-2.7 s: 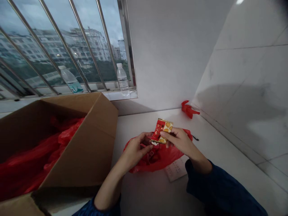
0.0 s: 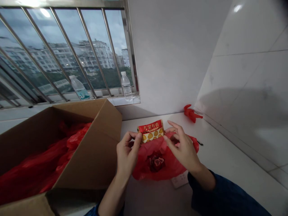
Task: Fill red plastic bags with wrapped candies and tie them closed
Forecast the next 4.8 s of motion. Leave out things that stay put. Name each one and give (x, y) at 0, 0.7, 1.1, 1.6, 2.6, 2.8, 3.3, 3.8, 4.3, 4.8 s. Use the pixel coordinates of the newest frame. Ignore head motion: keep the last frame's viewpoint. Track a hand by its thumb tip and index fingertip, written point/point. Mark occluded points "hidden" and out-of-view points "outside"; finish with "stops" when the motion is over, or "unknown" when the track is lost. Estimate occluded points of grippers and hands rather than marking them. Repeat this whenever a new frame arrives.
red plastic bag of candies: (161, 162) (161, 162) (161, 162) (161, 162) (161, 159) (164, 157) (164, 159) (163, 162) (163, 162) (163, 159)
red and yellow snack packet: (151, 131) (154, 134) (155, 132) (160, 141) (160, 150) hidden hidden hidden (165, 152) (165, 152)
dark red candy with white label: hidden hidden hidden hidden hidden hidden (153, 152) (158, 140) (160, 146) (164, 154)
left hand: (142, 134)/(140, 142) (142, 134)/(141, 142) (156, 150)/(158, 148) (149, 138)/(148, 147) (145, 162)/(144, 160) (138, 163)/(145, 154) (141, 156)/(144, 147) (149, 144)/(150, 144) (151, 145)/(151, 150) (148, 153)/(148, 152)
right hand: (166, 137)/(168, 123) (168, 135)/(169, 123) (161, 148)/(156, 134) (168, 138)/(164, 145) (168, 151)/(164, 150) (161, 152)/(157, 151) (156, 155)/(156, 157) (155, 149)/(153, 144) (165, 139)/(166, 143) (166, 148)/(165, 151)

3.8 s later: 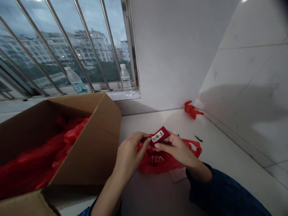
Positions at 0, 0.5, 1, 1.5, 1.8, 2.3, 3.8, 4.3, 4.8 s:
red plastic bag of candies: (164, 158) (164, 158) (163, 155) (164, 152) (161, 154) (161, 154) (163, 159) stops
dark red candy with white label: (159, 136) (160, 142) (164, 150) (167, 146) hidden hidden hidden hidden hidden
red and white patterned candy: hidden hidden hidden hidden hidden hidden (154, 144) (155, 135) (154, 135)
left hand: (149, 140)/(150, 140) (152, 141)/(151, 146) (148, 149)/(147, 147) (144, 163)/(141, 162) (134, 149)/(139, 150) (135, 149)/(139, 149) (151, 137)/(151, 134) (151, 135)/(150, 129) (150, 135)/(147, 124)
right hand: (155, 145)/(153, 140) (166, 135)/(167, 139) (167, 144)/(165, 147) unknown

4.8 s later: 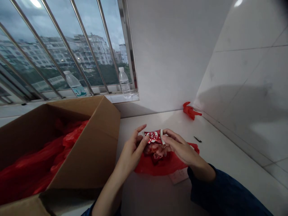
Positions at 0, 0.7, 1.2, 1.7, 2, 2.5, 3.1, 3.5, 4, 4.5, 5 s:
red and white patterned candy: (153, 137) (154, 135) (154, 135) (157, 135) (153, 139) (155, 141) (157, 142) (157, 143) (157, 142) (157, 142) (161, 146)
left hand: (149, 137)/(146, 126) (146, 136)/(145, 126) (146, 135)/(141, 124) (142, 134)/(141, 125) (145, 138)/(146, 138) (148, 140)/(150, 140) (154, 147)/(156, 141) (155, 147)/(156, 142) (154, 147)/(152, 140) (154, 147)/(152, 140) (146, 140)/(148, 132)
right hand: (162, 136)/(158, 137) (162, 135)/(163, 144) (163, 136)/(166, 145) (165, 139)/(168, 146) (162, 143)/(164, 145) (161, 143)/(159, 138) (160, 148)/(159, 140) (161, 147)/(159, 141) (161, 146)/(158, 141) (161, 147)/(159, 141) (162, 153)/(159, 144)

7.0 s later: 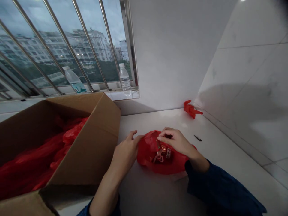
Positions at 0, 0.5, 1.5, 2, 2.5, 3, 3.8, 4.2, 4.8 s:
red candy with gold lettering: (162, 144) (157, 137) (155, 141) (156, 139) (160, 147) hidden hidden hidden hidden
left hand: (137, 143)/(145, 137) (158, 146)/(154, 146) (146, 134)/(148, 135) (149, 138)/(151, 136) (150, 157)/(151, 152) (136, 156)/(137, 155) (156, 156)/(160, 143) (157, 157)/(155, 142) (150, 154)/(152, 147)
right hand: (158, 139)/(158, 143) (161, 135)/(163, 140) (160, 149)/(155, 148) (158, 149)/(153, 136) (168, 148)/(166, 149) (151, 159)/(151, 154) (163, 155)/(159, 145) (164, 157)/(160, 147) (183, 144)/(178, 136)

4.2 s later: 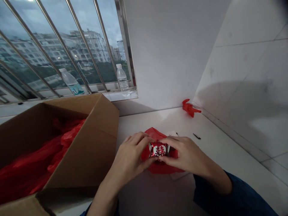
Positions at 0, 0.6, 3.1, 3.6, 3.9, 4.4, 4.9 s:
red plastic bag of candies: (162, 156) (165, 151) (165, 150) (165, 146) (163, 144) (160, 150) (157, 151)
left hand: (156, 157)/(153, 142) (148, 154)/(151, 147) (141, 145)/(141, 136) (142, 141)/(139, 128) (145, 144)/(137, 120) (148, 132)/(150, 131) (154, 132)/(154, 133)
right hand: (162, 157)/(159, 147) (181, 143)/(177, 135) unknown

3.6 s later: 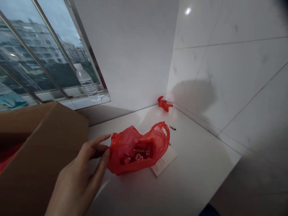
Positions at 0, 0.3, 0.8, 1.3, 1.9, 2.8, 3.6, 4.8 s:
red plastic bag of candies: (139, 150) (136, 148) (134, 155) (129, 158) (136, 154) (135, 155) (141, 156) (140, 158)
left hand: (111, 153)/(108, 138) (116, 154)/(104, 129) (121, 139)/(124, 137) (127, 137)/(129, 139) (134, 139)/(131, 136) (122, 133)/(124, 130) (136, 152)/(131, 140) (132, 157)/(135, 154)

